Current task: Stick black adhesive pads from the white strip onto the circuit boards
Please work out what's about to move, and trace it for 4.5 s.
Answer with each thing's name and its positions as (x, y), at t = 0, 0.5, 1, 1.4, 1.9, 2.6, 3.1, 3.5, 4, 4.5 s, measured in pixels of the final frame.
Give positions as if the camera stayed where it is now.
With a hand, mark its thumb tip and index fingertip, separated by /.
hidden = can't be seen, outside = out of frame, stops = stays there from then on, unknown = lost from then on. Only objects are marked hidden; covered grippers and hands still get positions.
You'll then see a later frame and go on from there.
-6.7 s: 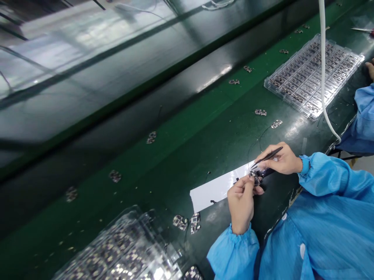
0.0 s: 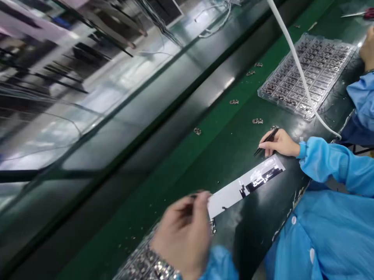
black tweezers: (267, 141) (282, 148) (279, 149) (278, 149) stops
small circuit board: (196, 195) (283, 182) stops
left hand: (203, 193)/(199, 196) (284, 186)/(282, 188) stops
right hand: (257, 149)/(259, 145) (273, 158)/(277, 153) (272, 160)/(276, 154) stops

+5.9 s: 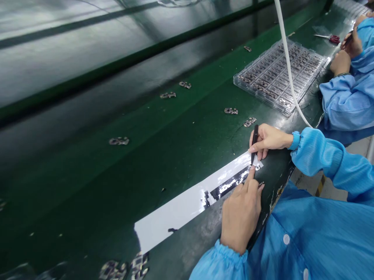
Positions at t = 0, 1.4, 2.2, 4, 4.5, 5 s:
black tweezers: (254, 143) (260, 130) (236, 161) (241, 137) (238, 140) (240, 134)
small circuit board: (261, 185) (233, 183) (219, 180) hidden outside hidden
small circuit board: (119, 141) (119, 141) (119, 141) (119, 141) (16, 134) hidden
left hand: (260, 187)/(256, 192) (239, 182)/(240, 187) (220, 185)/(224, 175) unknown
right hand: (247, 159)/(252, 150) (250, 134)/(254, 135) (220, 170)/(231, 165) (226, 145)/(234, 144) (225, 146)/(231, 146) (224, 142)/(232, 138)

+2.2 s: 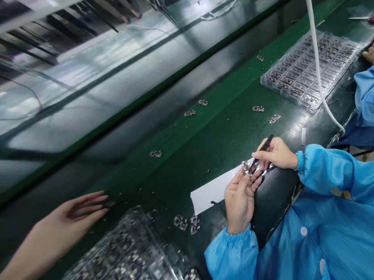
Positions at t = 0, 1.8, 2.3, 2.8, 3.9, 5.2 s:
black tweezers: (262, 152) (266, 131) (264, 134) (265, 129) (279, 139) (265, 145)
small circuit board: (247, 168) hidden (116, 185) hidden hidden hidden
small circuit board: (155, 154) (155, 154) (117, 137) (59, 112) hidden (253, 165)
right hand: (249, 159)/(257, 156) (254, 138)/(259, 138) (253, 139)/(257, 140) (252, 135)/(258, 132) (271, 151)/(275, 147) (253, 150)/(261, 149)

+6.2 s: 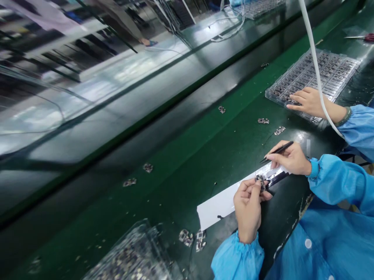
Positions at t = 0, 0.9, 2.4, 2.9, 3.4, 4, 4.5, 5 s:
black tweezers: (278, 151) (277, 143) (275, 145) (275, 145) (278, 142) (277, 142) (273, 141) (275, 138)
small circuit board: (261, 182) (112, 201) hidden hidden hidden (169, 213) hidden hidden
small circuit board: (130, 183) (130, 183) (130, 183) (77, 210) (103, 187) (203, 195) stops
small circuit board: (221, 110) (221, 110) (221, 110) (221, 110) (221, 110) (221, 110) (204, 118) (182, 129)
left hand: (261, 180)/(259, 183) (100, 216)/(120, 198) unknown
right hand: (265, 159)/(270, 157) (265, 147)/(269, 148) (269, 148)/(270, 149) (269, 147)/(271, 149) (267, 147)/(270, 148) (266, 146)/(270, 146) (262, 146)/(267, 146) (264, 145)/(268, 143)

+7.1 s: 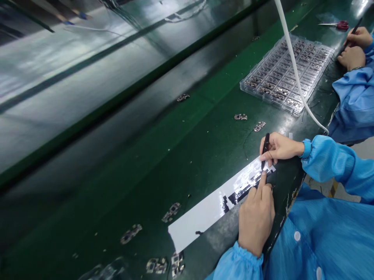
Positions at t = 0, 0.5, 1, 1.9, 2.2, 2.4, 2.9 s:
black tweezers: (265, 150) (265, 151) (266, 150) (251, 157) (250, 157) (251, 159) (257, 136)
left hand: (267, 194)/(270, 192) (267, 194)/(269, 191) (268, 194)/(270, 191) (250, 185)/(250, 181) (251, 185)/(250, 181) (249, 184)/(251, 182) (246, 185)/(252, 188)
right hand: (258, 164)/(262, 156) (259, 165)/(263, 158) (258, 163)/(263, 156) (238, 168)/(247, 165) (238, 170)/(247, 165) (238, 172)/(247, 165) (245, 145)/(253, 142)

